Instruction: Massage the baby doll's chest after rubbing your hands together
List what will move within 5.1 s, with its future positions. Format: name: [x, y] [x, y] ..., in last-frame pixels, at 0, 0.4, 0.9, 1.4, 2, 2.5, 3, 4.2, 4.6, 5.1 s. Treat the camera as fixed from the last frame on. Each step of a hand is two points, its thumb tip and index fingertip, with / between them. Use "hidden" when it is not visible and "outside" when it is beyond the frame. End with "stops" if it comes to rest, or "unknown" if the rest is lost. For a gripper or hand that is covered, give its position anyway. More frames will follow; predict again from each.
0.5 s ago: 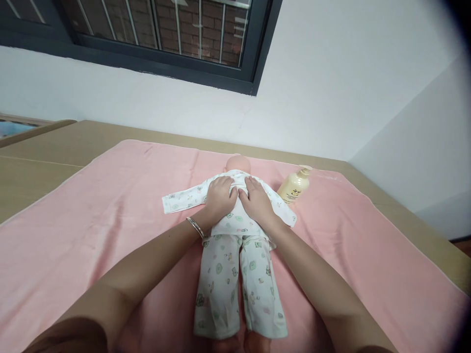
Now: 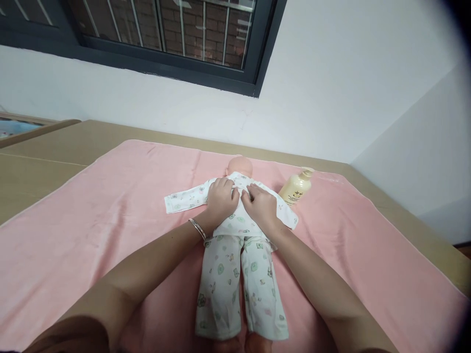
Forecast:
left hand: [234, 188]/[234, 190] [235, 189]/[239, 180] [234, 191]/[237, 193] [236, 189]/[236, 177] [235, 189]/[235, 180] [233, 187]/[233, 178] [232, 187]/[233, 177] [283, 151]/[292, 158] [272, 172]/[281, 180] [227, 152]/[246, 154]
right hand: [246, 191]/[245, 189] [246, 192]/[244, 191] [244, 191]/[247, 178] [240, 200]/[245, 185] [245, 190]/[246, 179] [241, 193]/[241, 179] [243, 191]/[243, 176] [305, 173]/[294, 166] [297, 171]/[292, 161] [223, 222]/[232, 181]

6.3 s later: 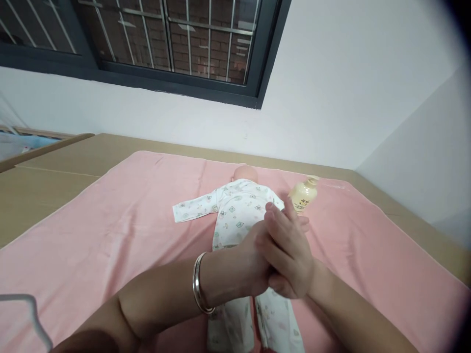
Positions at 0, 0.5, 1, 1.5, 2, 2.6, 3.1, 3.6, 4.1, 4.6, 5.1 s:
left hand: [284, 216]/[292, 201] [269, 189]/[293, 194] [269, 193]/[291, 198] [237, 180]/[242, 183] [239, 186]/[244, 190] [237, 191]/[242, 185] [245, 195]/[245, 192] [244, 193]/[245, 185] [246, 196]/[244, 200] [244, 193]/[244, 194] [245, 194]/[244, 187]
right hand: [276, 285]/[259, 238] [268, 238]/[260, 202] [268, 240]/[262, 210] [245, 206]/[238, 194] [244, 204]/[236, 192] [249, 203]/[252, 192] [254, 194]/[256, 184] [254, 203]/[254, 206] [254, 195]/[253, 187] [254, 203]/[251, 202] [253, 195]/[254, 187]

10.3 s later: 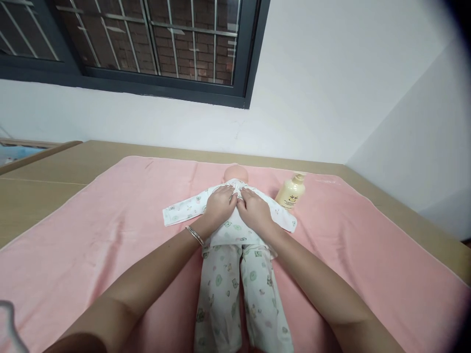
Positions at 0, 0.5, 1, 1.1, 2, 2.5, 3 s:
right hand: [240, 199]/[239, 190] [240, 199]/[239, 187] [241, 199]/[242, 184] [241, 199]/[242, 182] [238, 202]/[234, 191] [252, 194]/[247, 186] [280, 217]/[281, 214]

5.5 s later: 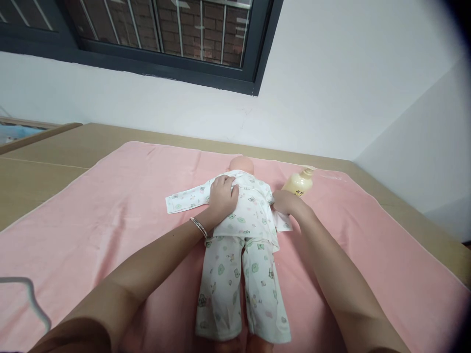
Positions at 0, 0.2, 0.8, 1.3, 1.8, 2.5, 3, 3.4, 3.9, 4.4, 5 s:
right hand: [276, 208]/[276, 210] [276, 207]/[275, 210] [274, 207]/[275, 211] [271, 205]/[275, 207] [273, 202]/[274, 203] [271, 191]/[270, 190] unknown

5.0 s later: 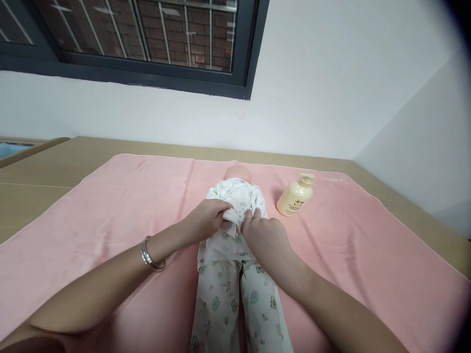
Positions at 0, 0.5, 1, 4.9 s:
left hand: [224, 215]/[230, 223] [227, 222]/[234, 224] [230, 223]/[234, 226] [208, 225]/[212, 202]
right hand: [261, 228]/[249, 211] [261, 233]/[247, 213] [261, 233]/[247, 214] [269, 212]/[266, 204]

